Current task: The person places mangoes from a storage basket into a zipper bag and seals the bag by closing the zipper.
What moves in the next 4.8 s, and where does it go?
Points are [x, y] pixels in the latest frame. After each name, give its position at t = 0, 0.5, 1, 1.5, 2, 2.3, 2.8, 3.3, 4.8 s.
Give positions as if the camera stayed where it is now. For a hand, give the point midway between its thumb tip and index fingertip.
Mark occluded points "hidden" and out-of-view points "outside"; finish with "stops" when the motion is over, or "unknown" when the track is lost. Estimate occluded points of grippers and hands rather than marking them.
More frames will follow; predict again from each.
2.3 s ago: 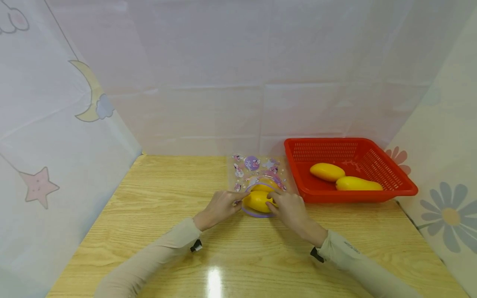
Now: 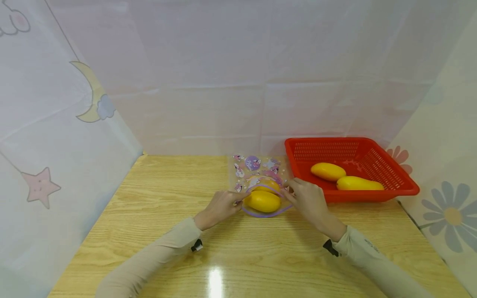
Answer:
right hand: [289, 191] [293, 187] [299, 184] [304, 181] [310, 179] [312, 179] [316, 179] [318, 177] [331, 177]

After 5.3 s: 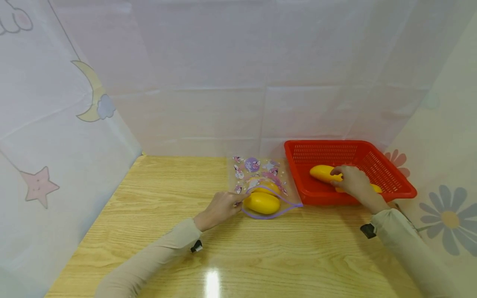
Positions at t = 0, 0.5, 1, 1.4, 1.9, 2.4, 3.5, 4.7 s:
right hand: [337, 180] [344, 180] [351, 181] [355, 182] [360, 185] [364, 186] [361, 186] [366, 186]

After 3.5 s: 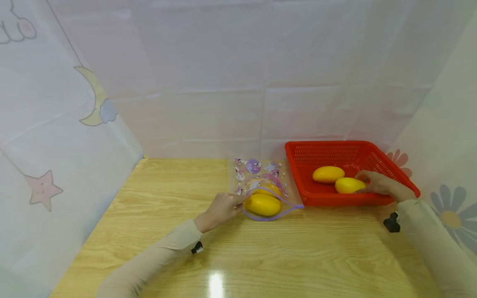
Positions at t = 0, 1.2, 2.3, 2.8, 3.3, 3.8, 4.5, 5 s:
large yellow mango: [354, 186] [353, 186] [351, 182] [353, 180] [353, 179] [350, 178] [346, 176] [344, 175]
right hand: [363, 186] [368, 186] [363, 184] [363, 182] [363, 181] [360, 178] [355, 176] [353, 175]

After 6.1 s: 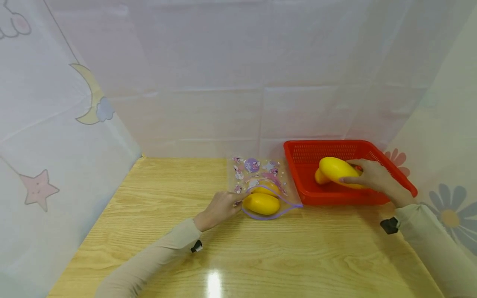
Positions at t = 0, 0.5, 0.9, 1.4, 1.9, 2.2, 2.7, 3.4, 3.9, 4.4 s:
large yellow mango: [341, 172] [338, 171] [336, 171] [332, 171] [329, 171] [328, 172] [326, 173] [324, 173] [321, 175] [319, 176]
right hand: [348, 173] [346, 171] [343, 172] [341, 171] [338, 171] [337, 172] [335, 172] [333, 173] [331, 175] [328, 176]

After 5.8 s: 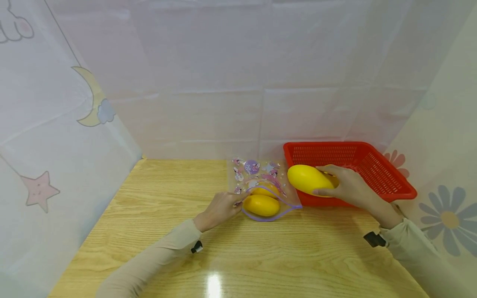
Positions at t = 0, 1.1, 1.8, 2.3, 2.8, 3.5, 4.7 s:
large yellow mango: [312, 180] [304, 182] [301, 186] [297, 188] [292, 193] [283, 200] [272, 211]
right hand: [321, 181] [313, 183] [310, 186] [306, 188] [301, 193] [291, 201] [279, 212]

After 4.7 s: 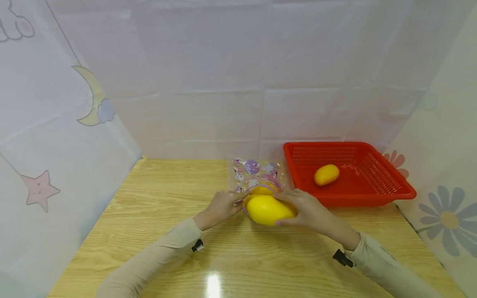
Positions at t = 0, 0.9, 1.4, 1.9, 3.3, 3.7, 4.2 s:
small yellow mango: [249, 202] [249, 202] [249, 202] [259, 195] [261, 186] stops
large yellow mango: [272, 211] [271, 215] [269, 213] [266, 211] [262, 205] stops
right hand: [279, 212] [278, 215] [277, 215] [274, 212] [269, 208] stops

